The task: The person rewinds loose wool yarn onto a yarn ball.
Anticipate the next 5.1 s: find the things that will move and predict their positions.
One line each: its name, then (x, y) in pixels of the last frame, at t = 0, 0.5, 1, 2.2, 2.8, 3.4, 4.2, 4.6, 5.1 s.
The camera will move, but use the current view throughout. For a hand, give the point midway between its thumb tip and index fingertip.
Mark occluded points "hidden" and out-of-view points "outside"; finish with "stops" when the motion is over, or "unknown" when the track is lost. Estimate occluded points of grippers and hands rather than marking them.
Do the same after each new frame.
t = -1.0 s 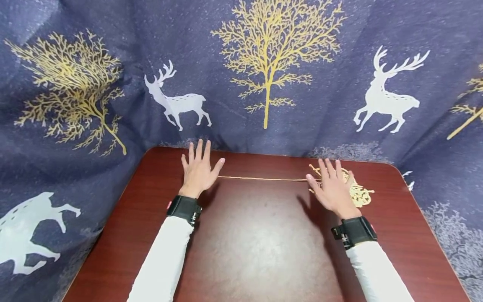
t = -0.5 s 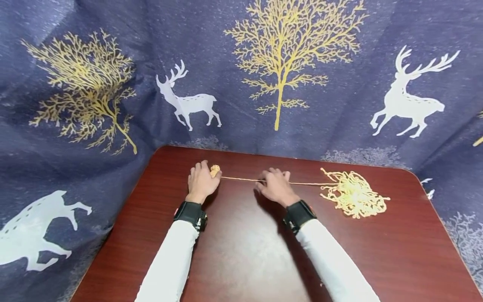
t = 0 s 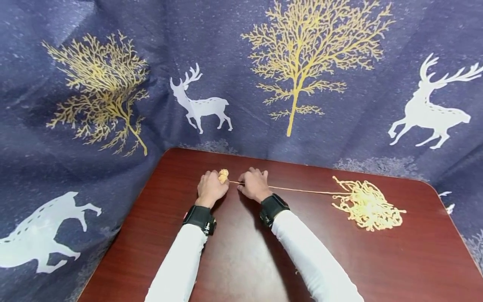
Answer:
small yellow yarn ball: (223, 176) (229, 173) (254, 173) (277, 205) (282, 181) (270, 181) (297, 222) (287, 183) (261, 163)
loose yellow yarn: (368, 205) (367, 206) (381, 211) (383, 214) (382, 213) (387, 215) (384, 212) stops
left hand: (222, 180) (229, 177) (249, 176) (270, 203) (267, 181) (261, 182) (280, 217) (270, 185) (252, 167)
right hand: (237, 185) (242, 188) (252, 186) (279, 178) (277, 183) (280, 196) (290, 177) (282, 190) (280, 202)

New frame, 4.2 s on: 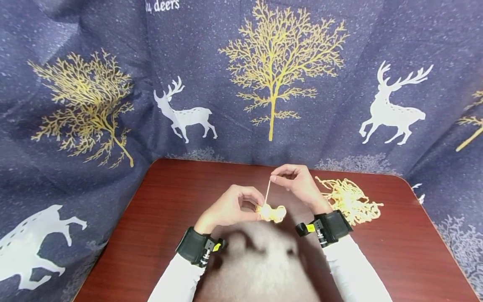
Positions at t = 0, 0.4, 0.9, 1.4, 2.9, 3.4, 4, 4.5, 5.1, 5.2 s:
small yellow yarn ball: (272, 213) (258, 177) (238, 163) (254, 196) (256, 170) (269, 210) (271, 188) (249, 166) (266, 212) (268, 216)
left hand: (262, 214) (251, 185) (234, 170) (249, 198) (251, 178) (261, 210) (261, 195) (244, 175) (259, 213) (260, 216)
right hand: (271, 177) (265, 190) (263, 201) (272, 188) (266, 201) (278, 179) (271, 185) (267, 201) (275, 185) (277, 179)

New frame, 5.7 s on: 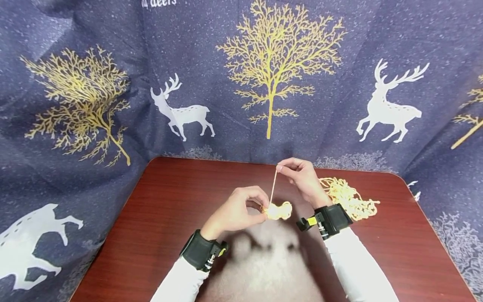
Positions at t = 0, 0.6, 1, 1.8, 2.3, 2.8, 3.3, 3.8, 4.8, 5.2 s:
small yellow yarn ball: (278, 211) (249, 159) (249, 164) (264, 223) (263, 176) (250, 160) (271, 215) (285, 215) (262, 183) (270, 207)
loose yellow yarn: (348, 198) (344, 199) (345, 200) (347, 202) (340, 202) (339, 203) (345, 202) (341, 203) (338, 204) (343, 202)
left hand: (267, 214) (245, 170) (243, 172) (253, 220) (254, 185) (244, 169) (263, 213) (272, 215) (254, 189) (260, 209)
right hand: (277, 168) (266, 192) (269, 196) (301, 161) (280, 184) (276, 201) (287, 178) (285, 174) (276, 197) (282, 180)

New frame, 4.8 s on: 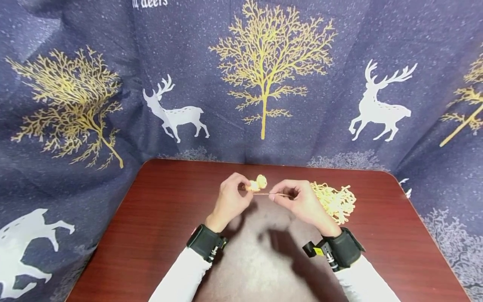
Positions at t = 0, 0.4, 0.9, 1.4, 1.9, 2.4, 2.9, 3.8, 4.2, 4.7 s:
small yellow yarn ball: (257, 184) (264, 207) (273, 218) (275, 187) (258, 160) (261, 175) (259, 200) (261, 173) (248, 162) (262, 203)
left hand: (249, 190) (255, 210) (261, 218) (263, 193) (252, 168) (252, 182) (250, 202) (252, 181) (242, 171) (255, 206)
right hand: (270, 197) (277, 179) (284, 163) (272, 181) (263, 193) (269, 188) (280, 172) (268, 188) (268, 202) (277, 188)

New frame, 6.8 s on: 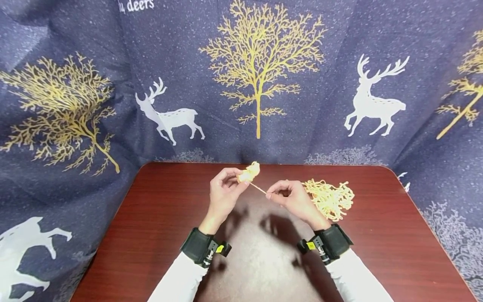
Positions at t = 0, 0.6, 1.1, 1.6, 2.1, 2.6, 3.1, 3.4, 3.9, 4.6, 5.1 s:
small yellow yarn ball: (249, 173) (228, 168) (222, 167) (240, 172) (259, 181) (259, 185) (256, 189) (257, 186) stops
left hand: (244, 178) (223, 172) (217, 171) (235, 176) (254, 185) (257, 192) (257, 192) (257, 191) (256, 187) (254, 186) (259, 188)
right hand: (266, 197) (297, 193) (346, 195) (331, 189) (269, 185) (264, 183) (258, 185) (261, 181) (264, 180) (253, 192) (257, 189)

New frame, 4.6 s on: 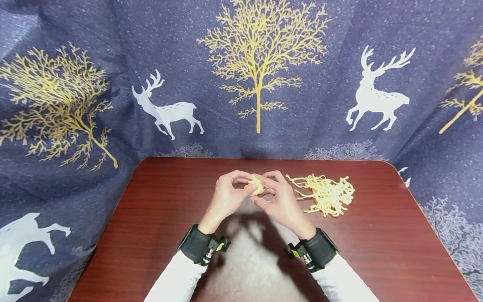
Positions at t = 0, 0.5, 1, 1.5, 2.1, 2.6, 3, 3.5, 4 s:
small yellow yarn ball: (257, 185) (260, 183) (261, 186) (260, 187) (261, 184) (262, 184) (255, 177) (252, 180) (261, 194)
left hand: (254, 182) (259, 184) (260, 187) (258, 188) (258, 183) (259, 187) (252, 178) (250, 180) (261, 197)
right hand: (252, 188) (257, 185) (259, 187) (258, 185) (262, 188) (265, 187) (257, 192) (264, 198) (275, 176)

